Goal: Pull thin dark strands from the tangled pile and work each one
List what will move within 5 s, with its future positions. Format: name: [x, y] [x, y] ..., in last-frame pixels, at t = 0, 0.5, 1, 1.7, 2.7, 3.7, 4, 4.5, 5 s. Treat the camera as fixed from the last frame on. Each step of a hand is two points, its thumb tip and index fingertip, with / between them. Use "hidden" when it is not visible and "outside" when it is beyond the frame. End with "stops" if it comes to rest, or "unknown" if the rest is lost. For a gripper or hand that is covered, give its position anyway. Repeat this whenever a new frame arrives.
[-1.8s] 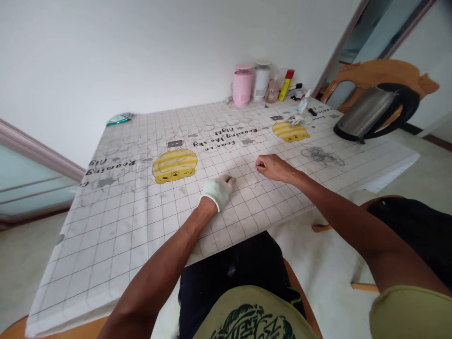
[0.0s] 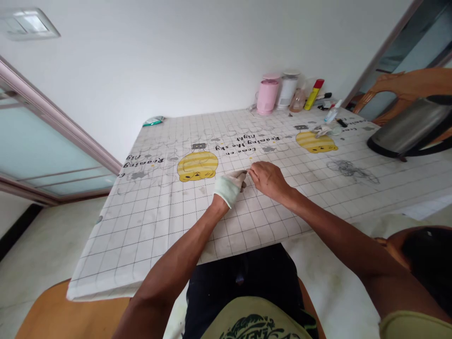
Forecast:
left hand: [245, 174]/[251, 175] [244, 172]/[249, 171] [245, 172]/[250, 171] [246, 173]/[252, 172] [251, 179]/[254, 179] [248, 178]/[251, 183] [250, 181]/[254, 187] [244, 178]/[247, 183] [244, 176]/[246, 179]
right hand: [249, 170]/[253, 178] [248, 173]/[249, 167] [254, 171]/[245, 172] [250, 168]/[247, 165] [256, 156]/[255, 158] [256, 167]/[247, 168] [246, 169]/[245, 173] [252, 172]/[253, 178] [255, 171]/[253, 174]

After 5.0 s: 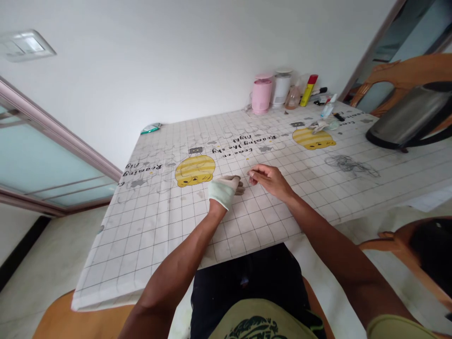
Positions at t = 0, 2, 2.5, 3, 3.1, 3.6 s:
thin dark strand: [245, 176] [238, 182] [255, 176] [247, 185] stops
right hand: [250, 172]/[249, 176] [248, 188]/[241, 189] [257, 168]/[253, 167] [227, 166]/[226, 167] [224, 165]/[223, 167] [223, 165]/[222, 163]

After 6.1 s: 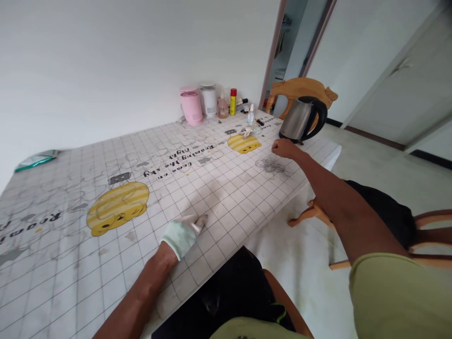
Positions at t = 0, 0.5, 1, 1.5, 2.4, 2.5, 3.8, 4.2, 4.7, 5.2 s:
thin dark strand: hidden hidden [265, 134] [163, 190] [158, 200] [160, 200] [167, 195] [168, 192] [169, 191] [164, 205]
left hand: [206, 217]/[202, 209] [208, 219]/[204, 210] [195, 208]/[198, 215] [134, 193]/[148, 193] [152, 198]/[158, 193] [155, 197]/[161, 193] [165, 202]/[171, 194] [168, 202]/[173, 194] [165, 201]/[170, 193] [161, 202]/[168, 207]
right hand: [274, 151]/[272, 151] [277, 145]/[275, 147] [264, 136]/[263, 136] [161, 192]/[167, 191] [156, 202]/[161, 201] [158, 198]/[162, 202] [169, 190]/[162, 183] [172, 193]/[160, 192] [172, 186]/[169, 180] [163, 212]/[168, 211]

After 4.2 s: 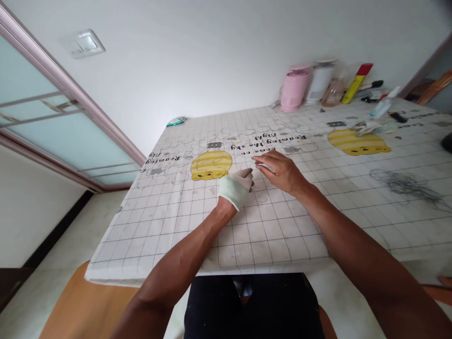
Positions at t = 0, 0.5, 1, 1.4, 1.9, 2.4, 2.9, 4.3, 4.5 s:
thin dark strand: [254, 165] [255, 164] [248, 175] [250, 172] [259, 173] [259, 171] [251, 178] [260, 186] [258, 185]
left hand: [250, 174]/[254, 170] [248, 172]/[252, 167] [246, 171]/[250, 178] [248, 168]/[252, 176] [255, 180]/[258, 186] [250, 174]/[253, 177] [247, 166]/[252, 166] [260, 178]/[257, 184] [254, 171]/[253, 185]
right hand: [259, 166]/[250, 161] [262, 160]/[260, 153] [246, 180]/[249, 182] [250, 175]/[252, 178] [259, 164]/[260, 166] [264, 168]/[267, 170] [252, 186]/[255, 187] [260, 189]/[266, 190] [260, 190]/[267, 191]

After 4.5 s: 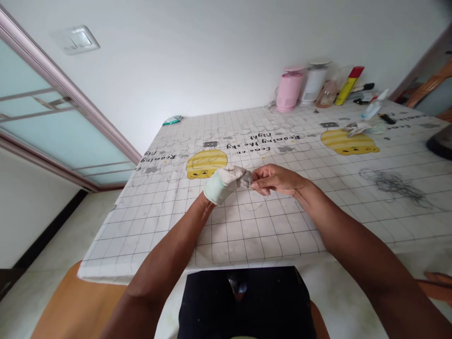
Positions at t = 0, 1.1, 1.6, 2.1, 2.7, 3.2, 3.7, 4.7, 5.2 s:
thin dark strand: [251, 183] [254, 175] [244, 176] [245, 176] [249, 172] [244, 179] [243, 175] [249, 172] [247, 170]
left hand: [247, 169]/[247, 183] [255, 178]/[250, 184] [243, 172]/[247, 172] [241, 166]/[242, 173] [244, 168]/[249, 171] [241, 169]/[245, 175] [234, 164]/[238, 169] [246, 167]/[247, 168] [238, 159]/[241, 161]
right hand: [252, 187]/[260, 189] [254, 171]/[258, 172] [243, 179]/[249, 183] [246, 178]/[250, 180] [252, 171]/[253, 174] [243, 182]/[246, 185] [248, 175]/[249, 179] [251, 173]/[251, 176] [249, 169]/[251, 173]

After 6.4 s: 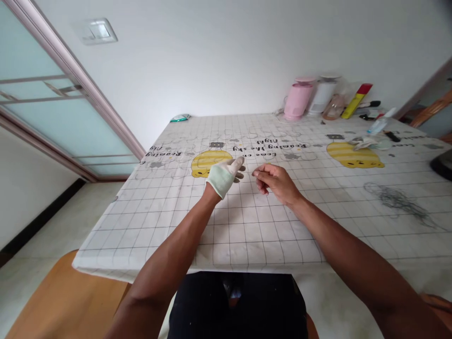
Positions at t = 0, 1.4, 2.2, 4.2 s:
thin dark strand: [251, 173] [258, 174] [236, 163] [243, 159]
left hand: [246, 158]/[246, 168] [255, 178]/[253, 183] [202, 143]/[211, 148] [221, 154]/[225, 165]
right hand: [253, 173]/[255, 177] [261, 165]/[264, 170] [259, 173]/[260, 177] [261, 166]/[259, 167]

